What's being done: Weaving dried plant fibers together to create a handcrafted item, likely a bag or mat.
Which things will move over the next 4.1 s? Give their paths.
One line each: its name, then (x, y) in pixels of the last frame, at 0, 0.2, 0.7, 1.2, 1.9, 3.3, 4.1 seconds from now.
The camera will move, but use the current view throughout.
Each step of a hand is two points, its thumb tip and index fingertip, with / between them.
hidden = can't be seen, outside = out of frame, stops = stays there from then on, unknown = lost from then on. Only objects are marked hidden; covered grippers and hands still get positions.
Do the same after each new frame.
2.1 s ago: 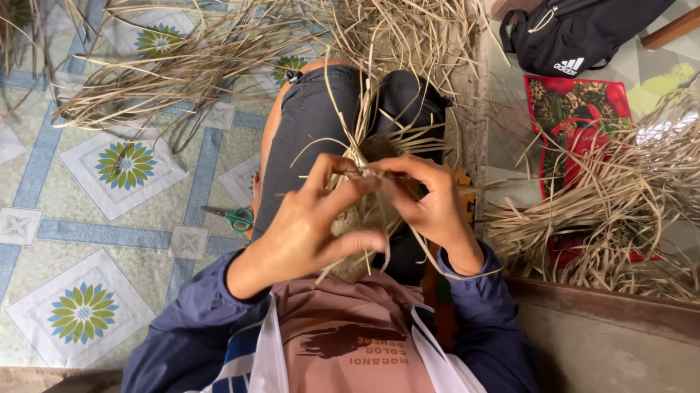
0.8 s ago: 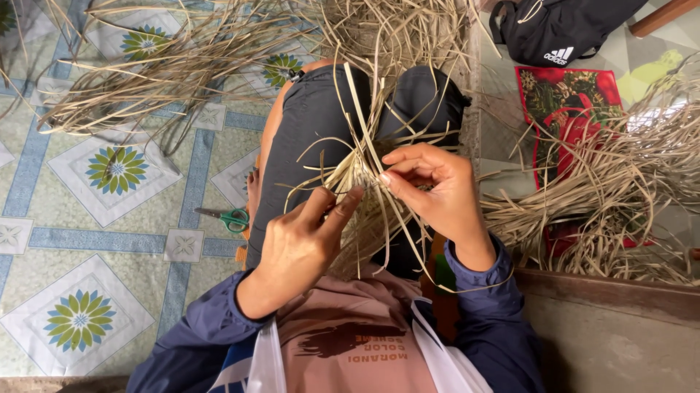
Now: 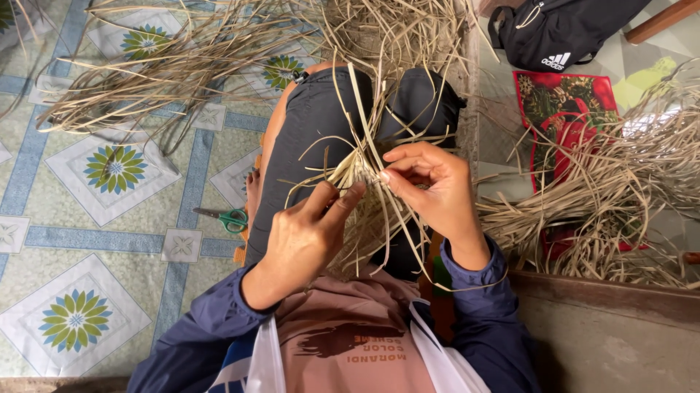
pink-handled metal weaving needle: (337, 196) hidden hidden hidden (366, 174) (371, 175) (365, 186)
left hand: (333, 201)/(362, 188) (336, 198)/(365, 185) (358, 180)/(368, 177) (368, 178)/(374, 181) (370, 180)/(374, 185) (366, 183)/(384, 178) (367, 184)/(367, 180)
right hand: (386, 177)/(387, 156) (383, 176)/(385, 157) (388, 167)/(385, 149) (408, 146)/(390, 137) (428, 174)/(428, 183) (416, 171)/(419, 174) (407, 169)/(416, 179)

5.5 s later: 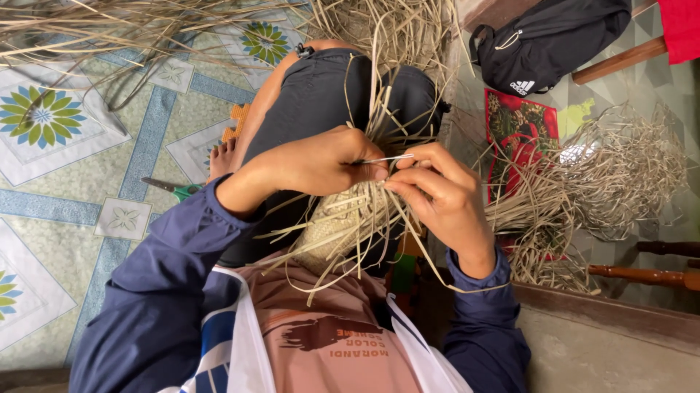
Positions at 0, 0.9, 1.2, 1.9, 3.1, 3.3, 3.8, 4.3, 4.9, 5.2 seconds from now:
partly woven straw basket: (350, 214) (355, 207) (353, 207) (356, 210) (348, 204) (348, 205) (346, 206) (354, 200) (354, 206) (357, 209)
pink-handled metal weaving needle: (370, 162) (306, 185) (335, 188) (349, 190) hidden hidden hidden hidden hidden (300, 201)
left hand: (384, 175)/(357, 189) (351, 163)/(349, 167) (366, 184)/(352, 171) (363, 187)/(359, 174) (293, 193)/(286, 188) (290, 190)/(286, 185) (291, 179)/(289, 177) (339, 245)/(337, 248) (350, 183)/(339, 183) (343, 185)/(353, 188)
right hand: (387, 179)/(393, 182) (371, 180)/(386, 142) (365, 175)/(378, 143) (374, 190)/(372, 171) (377, 174)/(378, 158) (379, 174)/(383, 152) (383, 167)/(380, 166) (364, 186)/(384, 166) (379, 169)/(389, 157) (378, 168)/(397, 134)

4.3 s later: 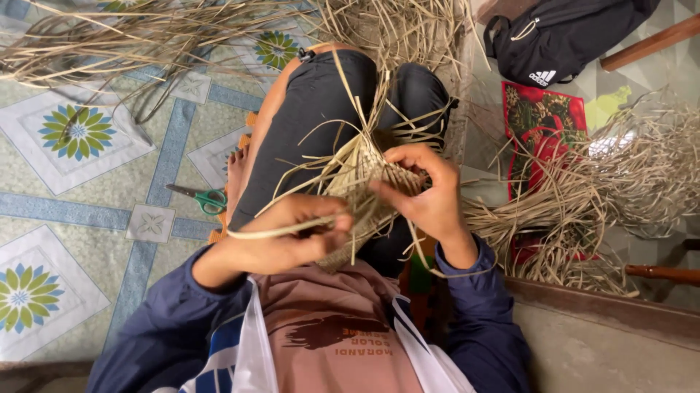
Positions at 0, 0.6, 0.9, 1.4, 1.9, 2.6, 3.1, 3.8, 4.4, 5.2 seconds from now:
pink-handled metal weaving needle: hidden hidden (305, 199) (301, 193) (302, 198) hidden hidden (317, 182) hidden hidden
left hand: (341, 240)/(341, 244) (353, 179)/(343, 180) (345, 182)/(356, 184) (339, 174)/(359, 172) (340, 173)/(364, 168) (358, 163)/(363, 163) (356, 168)/(366, 171) (361, 171)/(374, 171) (372, 167)/(362, 162) (368, 162)/(364, 149)
right hand: (370, 182)/(388, 161) (385, 164)/(394, 152) (382, 164)/(400, 128) (376, 161)/(393, 128) (378, 159)/(394, 129) (410, 163)/(388, 148) (397, 171)/(391, 172) (408, 168)/(406, 172) (394, 143)/(390, 145) (379, 145)/(369, 130)

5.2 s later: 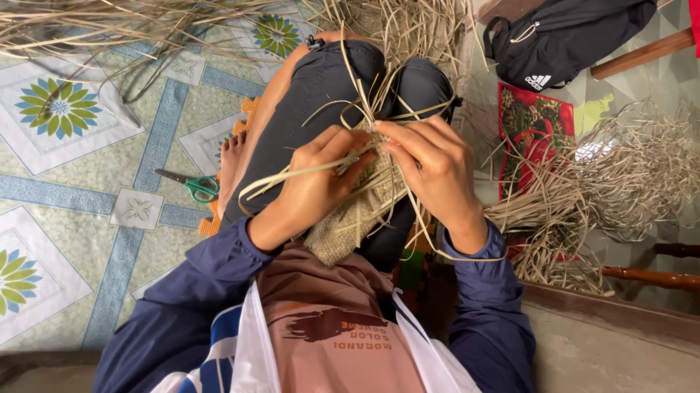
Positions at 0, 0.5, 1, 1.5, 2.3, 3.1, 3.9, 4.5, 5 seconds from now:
pink-handled metal weaving needle: hidden hidden hidden hidden (308, 188) hidden (325, 183) (310, 176) (316, 179)
left hand: (372, 156)/(369, 144) (361, 165)/(357, 128) (298, 172)/(295, 133) (365, 217)/(346, 168) (359, 163)/(367, 163) (361, 166)/(372, 166) (382, 192)/(380, 182) (403, 208)/(392, 186) (390, 195)/(384, 192)
right hand: (383, 140)/(375, 125) (376, 162)/(379, 139) (380, 159)/(381, 148) (379, 152)/(388, 153) (383, 151)/(394, 138) (383, 155)/(395, 145) (403, 179)/(400, 177) (402, 185)/(397, 171) (396, 183)/(393, 183)

